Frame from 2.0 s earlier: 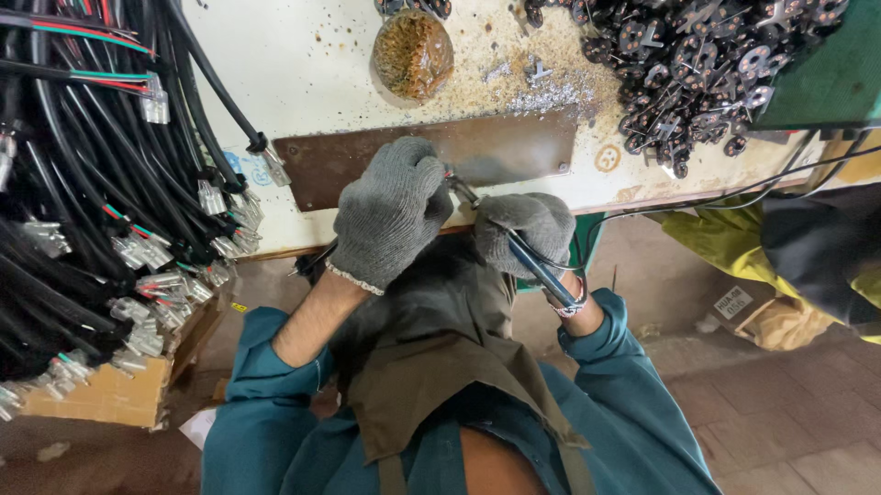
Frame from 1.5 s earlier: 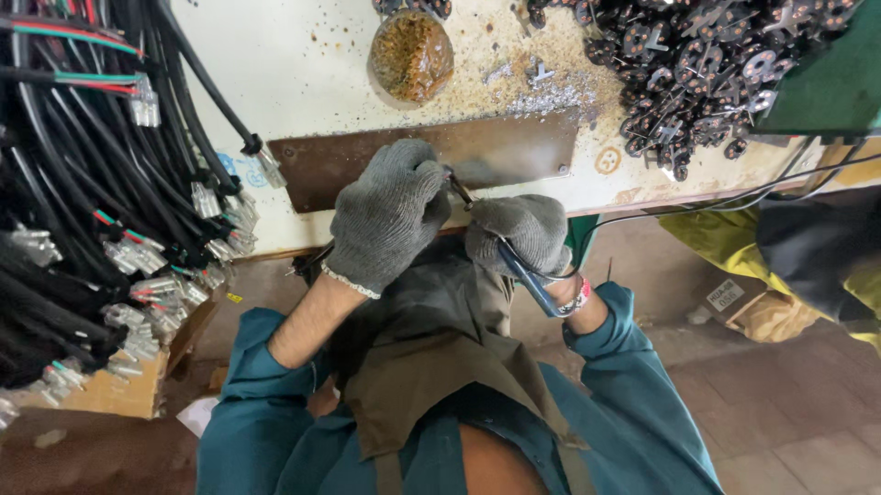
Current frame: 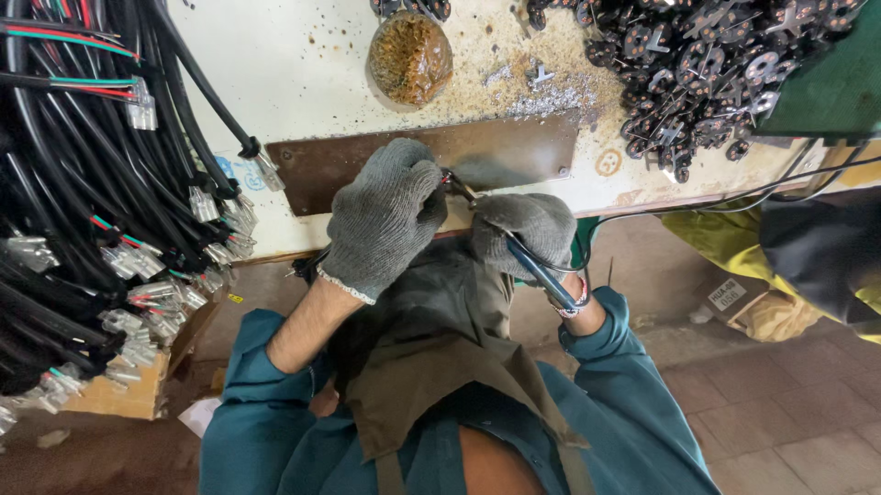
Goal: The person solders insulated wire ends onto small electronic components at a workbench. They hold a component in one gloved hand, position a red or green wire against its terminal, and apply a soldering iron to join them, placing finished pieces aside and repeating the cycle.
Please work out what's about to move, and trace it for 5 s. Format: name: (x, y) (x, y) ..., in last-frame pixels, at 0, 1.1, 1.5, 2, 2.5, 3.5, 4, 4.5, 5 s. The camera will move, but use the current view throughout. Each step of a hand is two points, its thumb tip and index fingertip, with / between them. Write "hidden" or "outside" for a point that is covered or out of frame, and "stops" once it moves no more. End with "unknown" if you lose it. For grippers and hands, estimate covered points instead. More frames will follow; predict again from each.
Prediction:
blue-handled soldering iron: (516, 247) (539, 196) (506, 194) (459, 228) (530, 210) (552, 209) (547, 197) (570, 229) (521, 236)
black cable with colored wires: (318, 257) (295, 267) (293, 267) (293, 266) (313, 254) (404, 221) hidden hidden hidden
black cable with colored wires: (186, 55) (186, 55) (186, 55) (186, 55) (186, 55) (186, 55) (182, 33) (433, 246) (407, 240)
small round black component: (446, 177) (418, 169) (418, 168) (419, 170) (440, 178) (481, 221) hidden hidden hidden
left hand: (439, 202)/(429, 185) (409, 184)/(400, 185) (406, 174)/(404, 171) (409, 184)/(403, 175) (432, 194)/(427, 189) (387, 230)/(378, 199) (246, 107)/(152, 49) (409, 283)/(414, 245) (419, 233)/(415, 223)
right hand: (488, 208)/(494, 198) (501, 169)/(522, 148) (460, 177)/(502, 152) (458, 201)/(465, 175) (489, 180)/(497, 207) (507, 161)/(551, 158) (510, 160)/(546, 154) (527, 186)/(502, 182) (457, 233)/(464, 212)

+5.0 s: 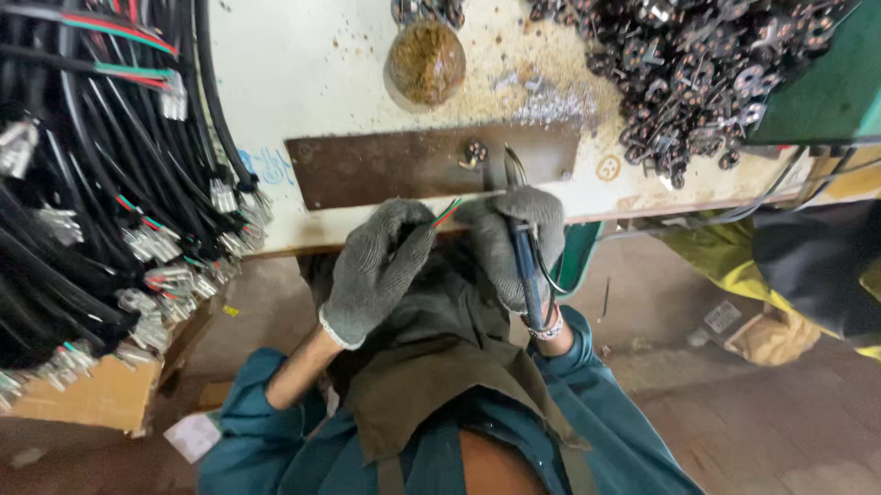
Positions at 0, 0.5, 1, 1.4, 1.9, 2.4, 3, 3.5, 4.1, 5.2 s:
blue-handled soldering iron: (523, 239) (520, 243) (528, 238) (526, 239) (556, 228) (522, 214) (528, 252) (519, 252) (511, 253) (518, 252)
black cable with colored wires: (413, 241) (409, 230) (410, 239) (417, 243) (418, 229) (369, 153) (305, 268) (307, 268) (313, 262) (324, 256)
small round black component: (475, 153) (475, 153) (475, 153) (475, 153) (475, 153) (475, 153) (475, 153) (475, 153) (475, 153) (446, 156)
left hand: (425, 235)/(421, 225) (419, 227)/(428, 221) (433, 243)/(433, 236) (443, 240)/(443, 238) (448, 207)/(432, 204) (401, 136)/(389, 136) (430, 193)/(428, 178) (434, 193)/(431, 176) (441, 197)/(433, 178) (449, 199)/(440, 180)
right hand: (462, 236)/(469, 216) (449, 240)/(465, 223) (457, 244)/(489, 210) (458, 238)/(469, 219) (492, 212)/(541, 185) (462, 191)/(510, 173) (481, 229)/(512, 212) (481, 235)/(497, 217) (481, 239)/(484, 218) (486, 235)/(489, 212)

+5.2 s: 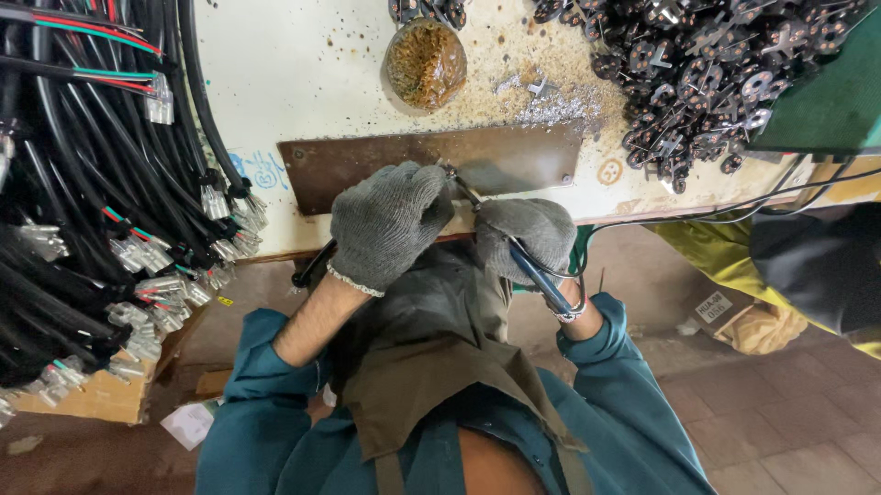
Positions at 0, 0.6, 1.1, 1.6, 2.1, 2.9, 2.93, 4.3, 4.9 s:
blue-handled soldering iron: (516, 252) (509, 247) (523, 243) (565, 247) (488, 212) (496, 261) (503, 261) (522, 227) (540, 222)
black cable with colored wires: (319, 258) (319, 259) (321, 258) (318, 258) (315, 260) (322, 266) (322, 267) (411, 215) (350, 253)
small round black component: (447, 170) (445, 170) (448, 172) (450, 181) (450, 181) (450, 183) (450, 182) (454, 180) (376, 15)
left hand: (447, 199)/(438, 180) (448, 201)/(438, 180) (444, 202)/(442, 178) (441, 200)/(445, 184) (451, 216)/(440, 184) (445, 185)/(433, 185) (446, 184)/(431, 186) (437, 214)/(432, 207) (388, 69)/(376, 67)
right hand: (484, 234)/(487, 210) (477, 225)/(481, 213) (502, 208)/(501, 197) (526, 210)/(543, 200) (454, 184)/(484, 158) (449, 236)/(459, 225) (450, 234)/(463, 224) (463, 219)/(496, 184) (489, 189)/(526, 185)

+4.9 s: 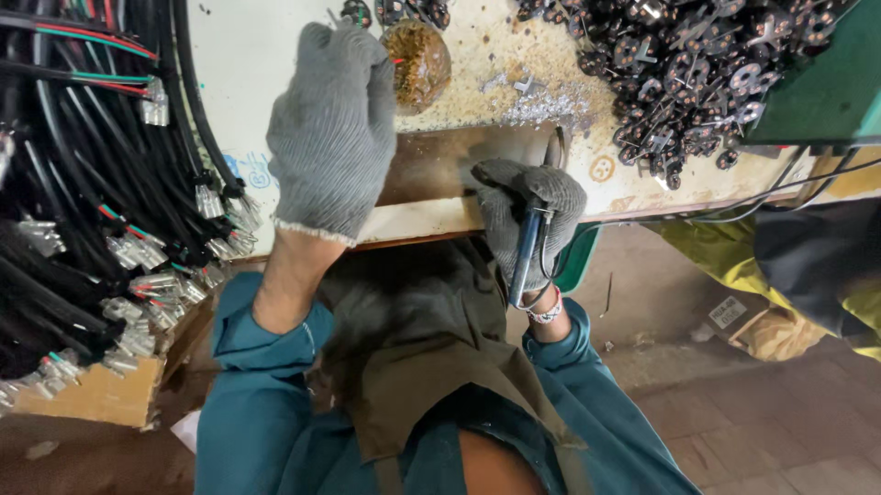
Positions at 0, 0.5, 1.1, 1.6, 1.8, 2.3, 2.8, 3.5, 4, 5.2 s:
blue-handled soldering iron: (534, 220) (499, 236) (497, 231) (494, 225) (495, 222) (494, 221) (512, 259) (501, 265) (498, 267) (565, 254)
black cable with colored wires: (344, 252) (387, 231) (314, 271) (313, 266) stops
small round black component: (355, 14) (418, 184) (442, 184) (454, 188) (454, 187) (455, 187) (448, 181) stops
left hand: (378, 71)/(367, 69) (414, 226)/(409, 215) (430, 203)/(428, 190) (436, 196)/(432, 179) (436, 194)/(431, 176) (434, 191)/(433, 172) (437, 190)/(432, 178) (439, 196)/(435, 188) (442, 202)/(438, 184) (437, 192)/(438, 183)
right hand: (483, 188)/(518, 184) (455, 207)/(479, 201) (452, 205)/(473, 187) (445, 214)/(476, 190) (444, 213)/(469, 187) (442, 204)/(471, 184) (474, 243)/(486, 225) (472, 252)/(478, 231) (471, 240)/(471, 234) (502, 223)/(527, 213)

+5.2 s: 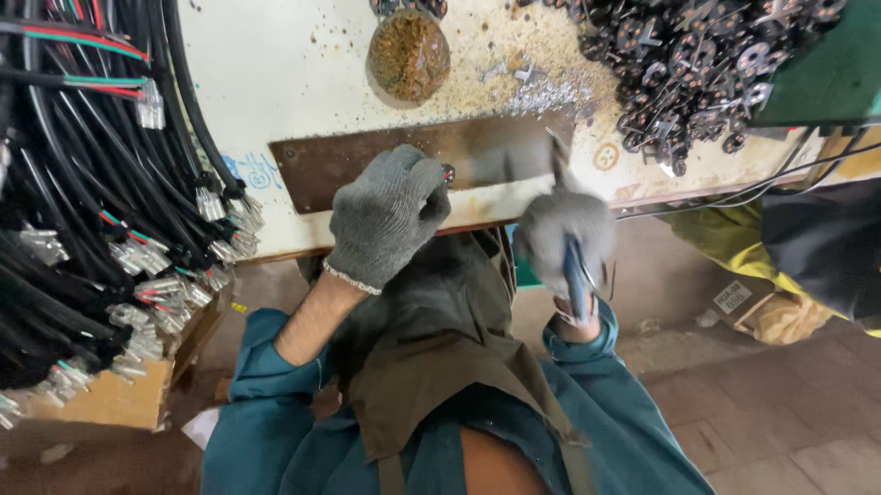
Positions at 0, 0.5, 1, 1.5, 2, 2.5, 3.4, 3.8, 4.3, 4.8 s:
blue-handled soldering iron: (570, 245) (550, 110) (511, 175) (479, 207) (519, 214) (506, 214) (536, 204) (553, 210) (530, 220) (531, 245)
black cable with colored wires: (314, 263) (296, 272) (296, 273) (296, 274) (315, 259) (390, 215) hidden hidden hidden hidden
black cable with colored wires: (186, 85) (186, 85) (186, 85) (186, 85) (186, 85) (186, 85) (239, 52) (426, 224) (412, 239) (406, 231)
small round black component: (447, 175) (412, 166) (411, 164) (412, 164) (444, 179) (432, 192) hidden hidden hidden hidden
small round black component: hidden hidden (479, 125) (478, 138) (480, 149) stops
small round black component: hidden hidden (493, 100) (480, 78) stops
left hand: (439, 186)/(439, 177) (404, 178)/(400, 181) (404, 178)/(401, 174) (403, 177)/(400, 179) (433, 190)/(431, 188) (390, 232)/(383, 206) (259, 116)/(233, 104) (395, 252)/(397, 224) (431, 243)/(427, 223) (431, 231)/(421, 209)
right hand: (505, 216)/(531, 205) (519, 80)/(528, 70) (465, 152)/(508, 134) (481, 183)/(470, 153) (483, 178)/(506, 168) (457, 178)/(497, 164) (495, 174)/(529, 165) (488, 204)/(532, 170) (461, 218)/(479, 201) (460, 230)/(461, 215)

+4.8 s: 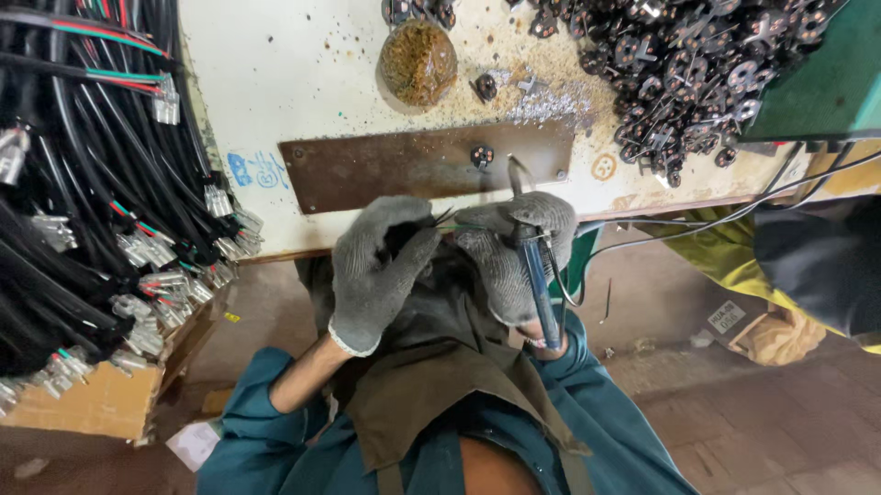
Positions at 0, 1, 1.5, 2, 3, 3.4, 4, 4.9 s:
blue-handled soldering iron: (530, 252) (520, 242) (517, 243) (529, 230) (526, 240) (513, 252) (503, 262) (517, 245)
black cable with colored wires: (410, 231) (407, 238) (414, 240) (425, 230) (311, 267) (317, 261) stops
small round black component: (482, 157) (482, 157) (482, 157) (482, 157) (482, 157) (482, 157) (448, 174) (449, 177)
left hand: (433, 236)/(423, 213) (431, 237)/(425, 227) (444, 242)/(437, 233) (450, 231)/(441, 221) (427, 195)/(428, 185) (438, 192)/(430, 183) (447, 204)/(438, 185) (444, 200)/(442, 177)
right hand: (461, 236)/(462, 221) (458, 241)/(491, 213) (473, 232)/(488, 207) (477, 217)/(512, 189) (471, 219)/(503, 201) (477, 240)/(495, 222) (473, 239)/(480, 224) (476, 222)/(487, 216)

